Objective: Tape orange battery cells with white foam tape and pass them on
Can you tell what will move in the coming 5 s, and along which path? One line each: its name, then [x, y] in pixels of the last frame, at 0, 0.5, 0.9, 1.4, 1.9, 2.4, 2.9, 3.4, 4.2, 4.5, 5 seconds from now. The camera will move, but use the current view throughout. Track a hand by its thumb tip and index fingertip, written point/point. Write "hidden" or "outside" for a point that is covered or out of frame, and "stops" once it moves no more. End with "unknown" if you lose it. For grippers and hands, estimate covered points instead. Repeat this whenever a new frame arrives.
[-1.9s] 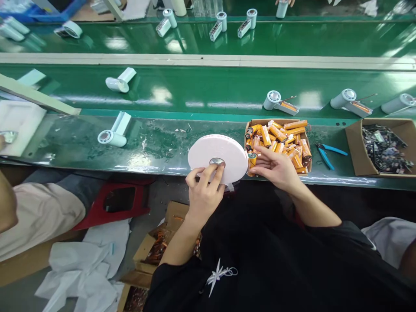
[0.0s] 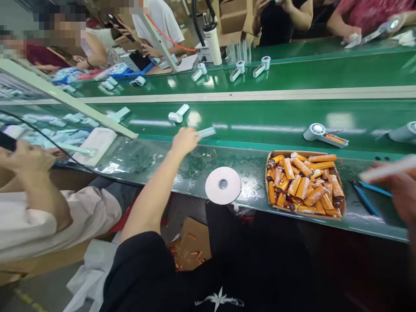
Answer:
white foam tape roll: [223, 185] [223, 185] [223, 185] [223, 185] [223, 185] [223, 185] [226, 189] [207, 186] [242, 200] [243, 200] [238, 200]
orange battery cell: [389, 172] [282, 127] [278, 136] [284, 137] [290, 138] [323, 130] stops
light blue fan housing: [202, 134] [268, 135] [271, 136] [277, 136] [282, 136] [312, 133] stops
orange battery cell: hidden hidden hidden hidden hidden hidden hidden hidden [290, 206] [297, 207] [307, 188]
left hand: [205, 138]/[202, 139] [269, 132]/[266, 135] [269, 126]/[269, 130] [272, 126]/[273, 130] [276, 125]/[278, 128] [269, 137]/[267, 129] [230, 205]/[228, 188] [217, 197]/[211, 186] [238, 208]/[243, 196] [237, 210]/[245, 196] [243, 210]/[243, 196]
right hand: [361, 154]/[399, 147] [281, 130]/[279, 122] [278, 137]/[275, 132] [274, 139]/[272, 137] [283, 137]/[285, 136] [321, 142]/[317, 144] [278, 228]/[273, 214] [270, 218]/[268, 199] [298, 205]/[296, 181] [292, 211]/[294, 186] [307, 179]/[306, 162]

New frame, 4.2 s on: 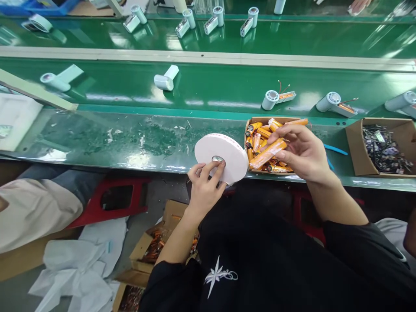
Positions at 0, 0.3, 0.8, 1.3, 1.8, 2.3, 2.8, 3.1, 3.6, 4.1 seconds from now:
white foam tape roll: [221, 159] [221, 160] [216, 160] [239, 173] [207, 133] stops
orange battery cell: hidden [277, 153] [287, 140] [345, 112] [342, 128] [314, 96] [280, 56] [257, 88] [280, 88] [329, 88]
light blue fan housing: [166, 78] [166, 78] [166, 78] [166, 78] [166, 78] [199, 65] [251, 92] [249, 94] [270, 91] [318, 83]
left hand: [219, 177]/[224, 163] [219, 179]/[225, 164] [225, 178]/[223, 164] [230, 188]/[235, 176] [199, 127]/[195, 118] [202, 88]/[196, 78] [241, 108]/[242, 107] [247, 97]/[245, 98] [249, 95]/[248, 95] [239, 117]/[239, 108]
right hand: [275, 154]/[274, 137] [270, 163]/[272, 143] [284, 135]/[283, 121] [330, 125]/[341, 103] [331, 146]/[359, 131] unknown

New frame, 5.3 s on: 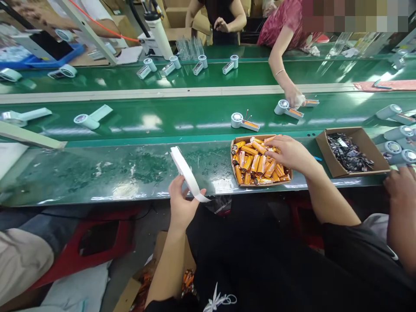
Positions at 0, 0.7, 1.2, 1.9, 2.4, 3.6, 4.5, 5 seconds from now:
white foam tape roll: [185, 173] [195, 174] [197, 173] [198, 177] [207, 173] [225, 171] [188, 173] [205, 161]
orange battery cell: hidden [266, 150] [266, 150] [271, 143] [292, 152] [260, 162] [319, 124] [270, 152]
left hand: [201, 189]/[186, 176] [207, 189]/[193, 177] [209, 189]/[195, 177] [209, 190]/[196, 179] [209, 189]/[207, 176] [214, 186]/[231, 173] [205, 190]/[206, 174] [153, 119]/[146, 119]
right hand: [265, 152]/[260, 147] [272, 147]/[271, 147] [271, 150]/[270, 150] [275, 143]/[274, 144] [325, 135]/[319, 136] [269, 146]/[264, 136] [322, 119]/[328, 113] [258, 159]/[275, 146]

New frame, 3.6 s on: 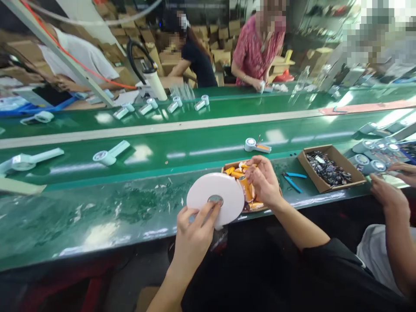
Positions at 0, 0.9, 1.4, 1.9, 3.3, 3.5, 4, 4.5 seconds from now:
white foam tape roll: [215, 200] [179, 205] [197, 189] stops
orange battery cell: [248, 187] [292, 149] [256, 176] [251, 175] [236, 143] [234, 142] [243, 146] [248, 147]
light blue fan housing: [110, 154] [110, 154] [110, 154] [173, 134] [240, 142] [238, 142] [235, 146] hidden
left hand: [206, 216]/[221, 200] [197, 221]/[198, 203] [145, 153]/[137, 153] [166, 150]/[166, 148] [229, 153]/[228, 153] [231, 148]/[228, 150] [236, 144]/[236, 144] unknown
right hand: [252, 172]/[249, 162] [292, 146]/[298, 138] [247, 183]/[260, 170] [249, 180]/[255, 169] [233, 146]/[228, 138] [233, 146]/[231, 137] [239, 150]/[239, 144] [244, 152]/[244, 144]

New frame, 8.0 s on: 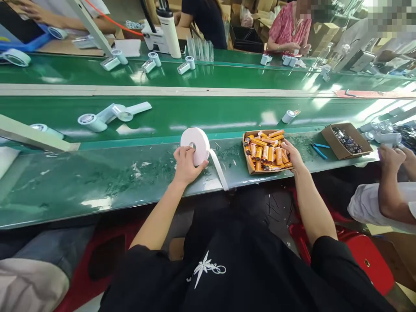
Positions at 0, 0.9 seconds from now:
white foam tape roll: [194, 146] [181, 151]
left hand: [206, 161]/[196, 152] [192, 168]/[184, 156]
right hand: [282, 142]/[277, 137] [257, 152]/[259, 146]

